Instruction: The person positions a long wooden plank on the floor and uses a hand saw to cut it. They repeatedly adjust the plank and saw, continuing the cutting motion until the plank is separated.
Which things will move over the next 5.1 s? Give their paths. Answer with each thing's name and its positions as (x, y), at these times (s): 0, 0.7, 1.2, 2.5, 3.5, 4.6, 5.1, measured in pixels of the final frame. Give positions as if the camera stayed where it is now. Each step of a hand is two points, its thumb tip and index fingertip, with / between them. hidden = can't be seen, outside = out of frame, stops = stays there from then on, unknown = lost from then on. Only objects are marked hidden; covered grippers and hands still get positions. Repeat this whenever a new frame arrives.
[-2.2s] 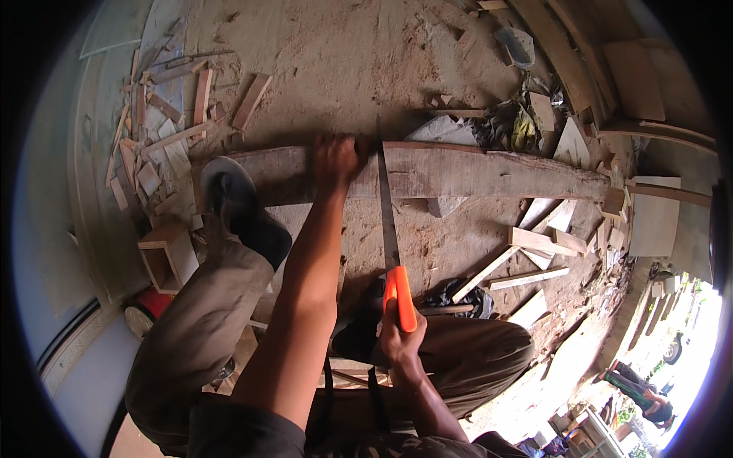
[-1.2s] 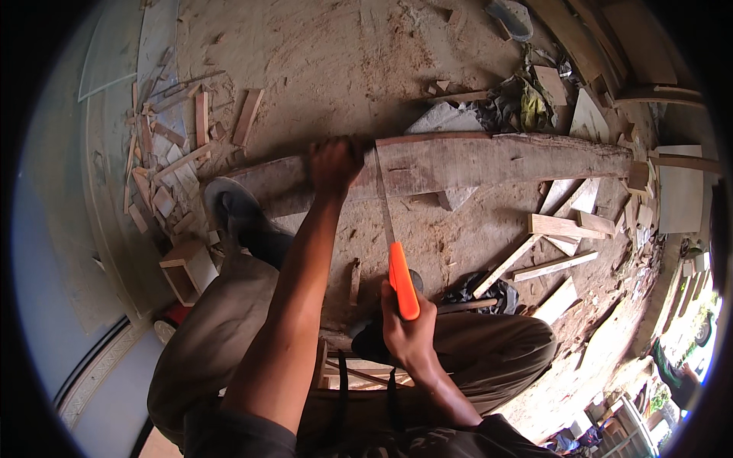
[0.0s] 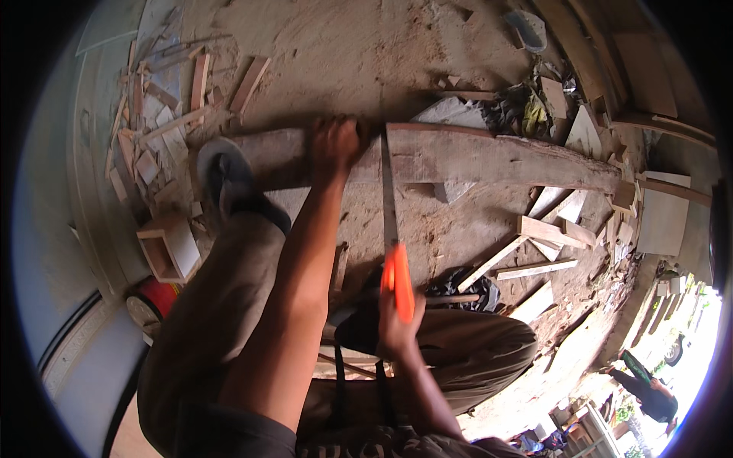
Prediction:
hand saw with orange handle: (392, 235) (390, 255) (390, 121) (391, 226) (385, 245) (393, 272) (396, 133)
right hand: (384, 283)/(385, 299) (375, 309)/(381, 324) (383, 172)/(388, 189) (377, 282)/(378, 291) (373, 301)/(375, 304) (381, 337)/(383, 341) (390, 187)/(387, 193)

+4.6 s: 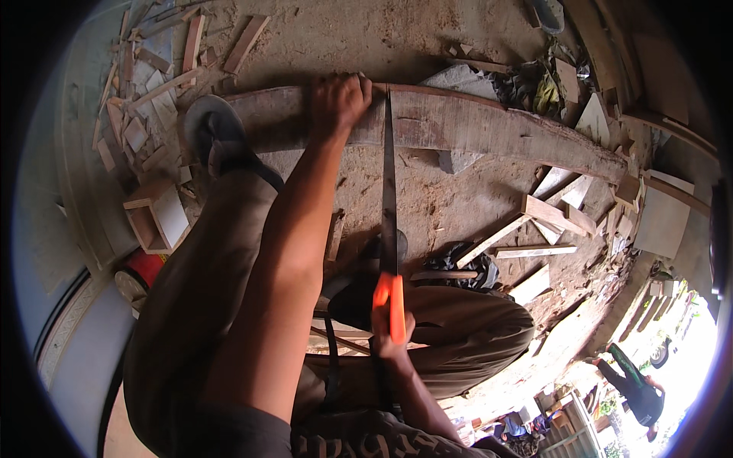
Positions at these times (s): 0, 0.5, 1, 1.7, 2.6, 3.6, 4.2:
hand saw with orange handle: (389, 246) (399, 98) (391, 251) (425, 282) (417, 293) (391, 233) (392, 229)
left hand: (365, 78)/(355, 87) (362, 91)/(357, 92) (361, 76)/(355, 85) (379, 82)/(354, 85) (364, 89)/(332, 68) (369, 78)/(360, 80) (363, 77)/(355, 80)
right hand: (376, 314)/(377, 319) (391, 155)/(387, 161) (379, 321)/(377, 318) (398, 360)/(393, 362) (399, 336)/(399, 330) (380, 299)/(387, 277) (380, 284)/(383, 272)

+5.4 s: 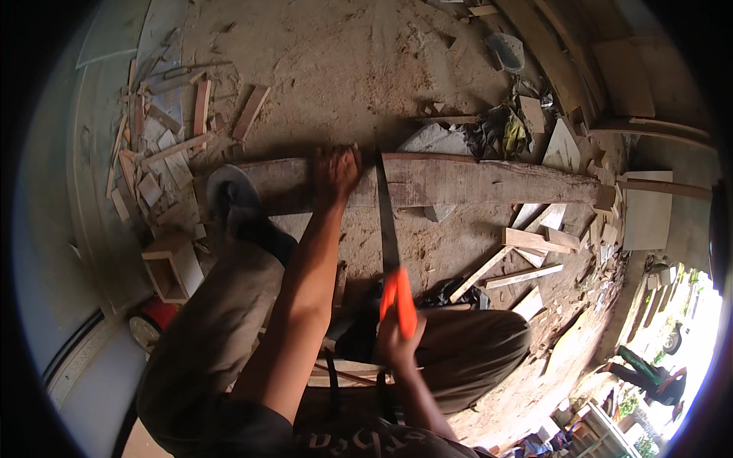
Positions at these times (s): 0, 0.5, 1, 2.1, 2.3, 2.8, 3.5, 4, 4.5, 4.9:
hand saw with orange handle: (392, 254) (390, 160) (382, 209) (384, 260) (383, 216) (385, 209) (383, 183) (387, 295) (381, 270) (375, 189)
right hand: (396, 283)/(389, 283) (388, 198)/(385, 214) (375, 247)/(376, 261) (382, 304)/(382, 291) (382, 265)/(378, 279) (380, 255)/(381, 268) (373, 229)/(375, 245) (381, 344)/(386, 357) (374, 320)/(379, 331) (361, 237)/(363, 248)

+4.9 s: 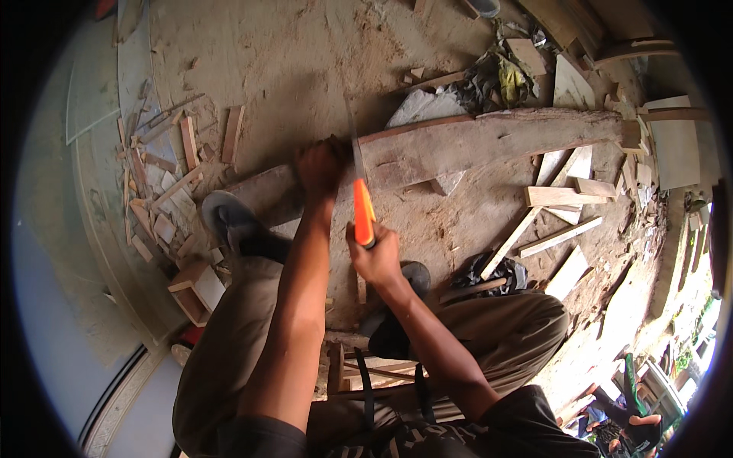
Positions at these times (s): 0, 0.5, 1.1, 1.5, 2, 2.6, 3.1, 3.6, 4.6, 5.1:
hand saw with orange handle: (359, 175) (385, 216) (396, 257) (358, 139) (391, 250) (372, 154) (406, 274) (363, 124) (363, 155) (400, 251)
long wooden plank: (412, 152) (386, 154) (382, 158) (388, 158) stops
right hand: (354, 229)/(361, 240) (387, 268)/(394, 283) (395, 306)/(394, 306) (368, 187)/(375, 202) (386, 296)/(389, 307) (375, 202)/(377, 219) (405, 335)/(406, 340) (368, 172)/(372, 186) (367, 206)/(375, 220) (404, 301)/(403, 285)

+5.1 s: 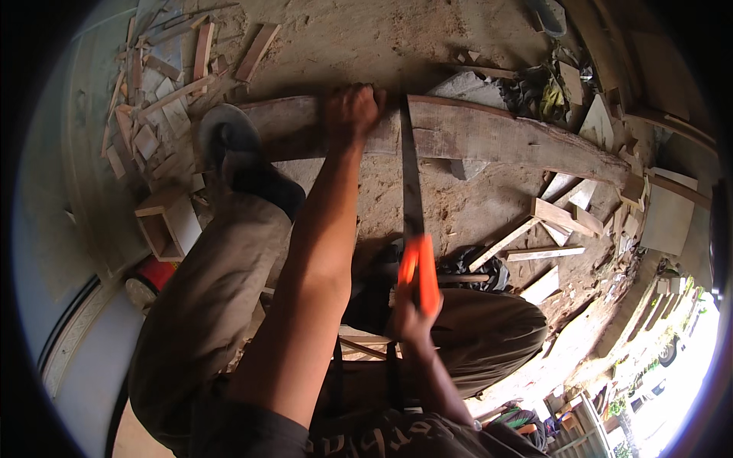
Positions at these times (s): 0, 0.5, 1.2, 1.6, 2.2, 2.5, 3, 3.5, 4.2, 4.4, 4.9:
hand saw with orange handle: (413, 223) (402, 154) (386, 262) (418, 249) (453, 321) (435, 316) (432, 306) (383, 251) (420, 277) (415, 313) (400, 271)
long wooden plank: (444, 128) (434, 124) (437, 127) (444, 128) (452, 169) (468, 172) (443, 136) (443, 126) stops
left hand: (378, 93)/(369, 99) (362, 91)/(354, 97) (376, 88)/(364, 95) (382, 87)/(362, 90) (389, 134)/(366, 107) (369, 123)/(365, 99) (344, 95)/(322, 77) (319, 173)/(307, 141) (328, 242)/(319, 217) (362, 255)/(346, 232) (395, 233)/(375, 244)
right hand: (406, 276)/(407, 259) (391, 214)/(391, 224) (369, 320)/(379, 333) (414, 322)/(410, 333) (441, 373)/(436, 368) (420, 364)/(425, 356) (428, 352)/(438, 335) (378, 294)/(380, 296) (389, 306)/(391, 306) (381, 336)/(388, 331) (362, 328)/(379, 311)

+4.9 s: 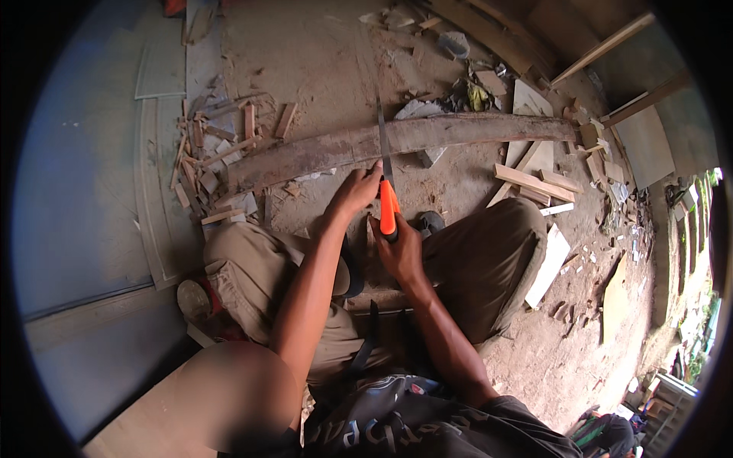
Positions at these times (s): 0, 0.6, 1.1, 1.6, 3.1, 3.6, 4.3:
hand saw with orange handle: (387, 174) (356, 126) outside (361, 180) (414, 242) (396, 234) (402, 254)
low wooden box stool: hidden (398, 348) (398, 348) (398, 348) (391, 318) (374, 307) (387, 297)
left hand: (382, 162)/(378, 187) (365, 157)/(358, 160) (236, 1)/(230, 12) (378, 257)/(356, 252) (412, 272)/(404, 283) (388, 262)/(383, 273) (389, 291)/(383, 288)
right hand: (376, 225)/(386, 216) (368, 192)/(376, 156) outside (514, 291)/(515, 277) (441, 329)/(434, 332) (410, 323)/(436, 318) (426, 329)/(442, 334)

